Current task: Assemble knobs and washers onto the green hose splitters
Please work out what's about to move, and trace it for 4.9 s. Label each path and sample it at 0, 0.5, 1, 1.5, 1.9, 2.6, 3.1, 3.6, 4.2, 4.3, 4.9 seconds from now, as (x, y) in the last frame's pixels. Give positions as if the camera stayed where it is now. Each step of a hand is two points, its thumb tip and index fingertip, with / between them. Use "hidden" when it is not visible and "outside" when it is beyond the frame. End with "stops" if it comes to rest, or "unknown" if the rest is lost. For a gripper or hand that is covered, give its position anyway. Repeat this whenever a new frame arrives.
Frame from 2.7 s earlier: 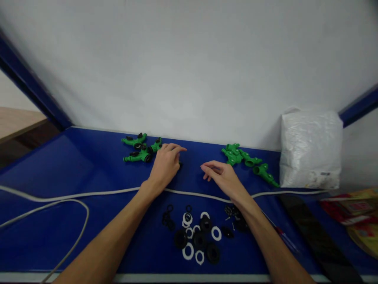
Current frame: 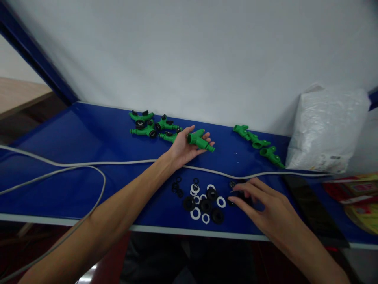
green hose splitter: (200, 141) (200, 142) (205, 148) (208, 142) (205, 138) (207, 142) (211, 141) (212, 142) (212, 146) stops
black valve knob: hidden hidden (241, 197) (245, 178) (225, 132) (219, 141) (222, 140) (223, 141) (216, 140) stops
left hand: (196, 127)/(206, 130) (199, 130)/(202, 131) (212, 142)/(206, 138) (218, 144)/(215, 135) (216, 139)/(207, 134) (213, 134)/(215, 138) (212, 138)/(219, 137) (214, 138)/(219, 138) (214, 142)/(220, 143) (213, 141)/(220, 142) (213, 137)/(219, 142)
right hand: (231, 194)/(231, 190) (235, 203)/(234, 196) (244, 201)/(242, 193) (245, 184)/(242, 170) (224, 137)/(225, 132) (219, 145)/(225, 142) (225, 137)/(224, 136) (225, 139)/(221, 136) (221, 143)/(219, 140) (222, 143)/(217, 141) (221, 144)/(215, 140)

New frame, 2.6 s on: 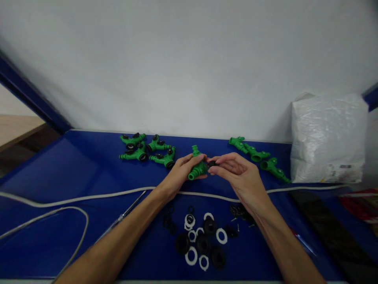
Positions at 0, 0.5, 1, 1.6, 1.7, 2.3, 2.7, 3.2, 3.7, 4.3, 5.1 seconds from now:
green hose splitter: (198, 167) (203, 164) (204, 166) (206, 168) (205, 169) (205, 169) (204, 169) (205, 166) (206, 169) (201, 169) (203, 170)
left hand: (205, 155)/(209, 158) (205, 159)/(212, 157) (206, 159)/(213, 158) (207, 163)/(214, 163) (207, 162)/(215, 162) (205, 158)/(213, 162) (205, 159)/(212, 161) (208, 161)/(213, 158) (214, 164)/(214, 164) (208, 159)/(209, 164) (209, 156)/(212, 166)
right hand: (211, 169)/(218, 165) (217, 161)/(217, 157) (217, 162)/(214, 157) (214, 164)/(212, 162) (215, 165)/(210, 162) (214, 166)/(208, 161) (214, 167)/(206, 164) (212, 168)/(208, 168) (215, 167)/(209, 162) (246, 243)/(233, 230) (235, 215)/(233, 217)

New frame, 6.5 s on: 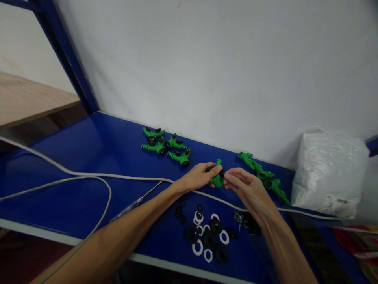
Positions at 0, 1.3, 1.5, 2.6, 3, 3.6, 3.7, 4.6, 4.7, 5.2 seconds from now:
green hose splitter: (217, 177) (213, 173) (215, 176) (212, 183) stops
black valve knob: (222, 172) hidden hidden (218, 178) stops
screwdriver with red and clear handle: hidden (296, 255) (304, 251) (250, 191) (247, 189) (235, 176) (233, 176) (226, 174) stops
left hand: (227, 166)/(223, 176) (223, 167)/(221, 168) (226, 169)/(222, 172) (221, 175)/(219, 180) (221, 175)/(219, 181) (217, 174)/(215, 178) stops
right hand: (225, 175)/(226, 175) (295, 257)/(298, 262) (302, 264)/(301, 255) (252, 193)/(246, 190) (252, 192)/(245, 189) (250, 178)/(235, 179) (246, 175)/(234, 176) (233, 167)/(232, 169) (232, 168)/(232, 170) (231, 168)/(229, 170)

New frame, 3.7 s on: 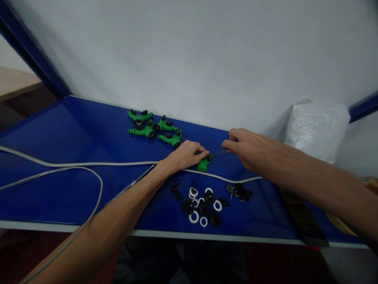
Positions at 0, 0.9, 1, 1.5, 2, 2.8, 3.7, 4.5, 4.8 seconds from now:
screwdriver with red and clear handle: (224, 151) (219, 150) (219, 150) (218, 149) (217, 151) stops
right hand: (237, 150)/(226, 152) (224, 143)/(224, 146) (224, 144)/(224, 146) (223, 145)/(220, 147) (221, 145)/(219, 148) (221, 146)/(217, 148) (225, 146)/(223, 148) (226, 144)/(221, 144) (224, 141)/(214, 143)

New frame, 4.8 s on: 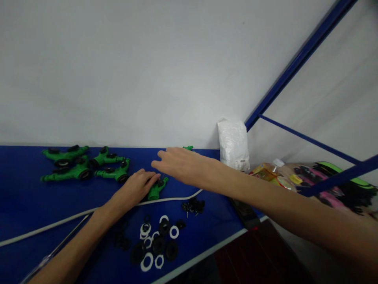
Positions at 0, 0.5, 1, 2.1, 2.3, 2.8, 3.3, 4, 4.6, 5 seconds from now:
black valve knob: (180, 225) (180, 225) (180, 225) (180, 225) (180, 225) (180, 225) (180, 225) (181, 225) (180, 205) (162, 167)
screwdriver with red and clear handle: (160, 177) (160, 179) hidden hidden (160, 179) (172, 174) (213, 202) (197, 232) (192, 209) (174, 165)
left hand: (156, 176)/(157, 181) (158, 177)/(156, 185) (157, 177)/(155, 185) (158, 177)/(157, 184) (158, 177)/(157, 185) (159, 177)/(158, 184) (162, 179)/(156, 183) (160, 175)/(154, 182) (160, 173)/(152, 180) (159, 172)/(155, 174)
right hand: (164, 168)/(158, 170) (167, 171)/(169, 176) (164, 171)/(162, 179) (165, 172)/(163, 182) (164, 173)/(166, 180) (174, 175)/(179, 179) (212, 209)/(211, 210) (180, 232)/(179, 219) (176, 211)/(182, 207) (159, 171)/(162, 167)

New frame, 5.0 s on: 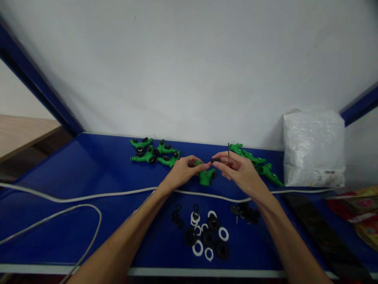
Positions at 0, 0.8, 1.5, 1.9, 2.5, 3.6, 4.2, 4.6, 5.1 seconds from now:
green hose splitter: (206, 175) (207, 173) (206, 172) (206, 173) (206, 175) (204, 172) (199, 170) stops
black valve knob: (210, 173) (216, 176) (216, 175) (214, 179) (215, 180) (209, 178) (205, 176) stops
black valve knob: (215, 161) (228, 159) (219, 161) (214, 164) (212, 167) hidden (203, 164) stops
screwdriver with red and clear handle: (229, 161) (241, 162) (238, 164) (234, 170) (234, 169) (233, 166) (236, 176) (230, 172) (223, 169)
left hand: (210, 166)/(204, 167) (207, 158)/(210, 163) (207, 157)/(210, 163) (209, 158)/(212, 169) (214, 163)/(215, 171) (210, 164)/(214, 163) (205, 158)/(211, 157) (205, 159)/(213, 159) (205, 159)/(212, 161)
right hand: (214, 165)/(215, 161) (226, 158)/(219, 155) (219, 163)/(215, 159) (213, 168)/(211, 162) (214, 169)/(213, 166) (218, 163)/(216, 157) (230, 176)/(223, 173) (230, 174)/(221, 170) (236, 175)/(223, 170)

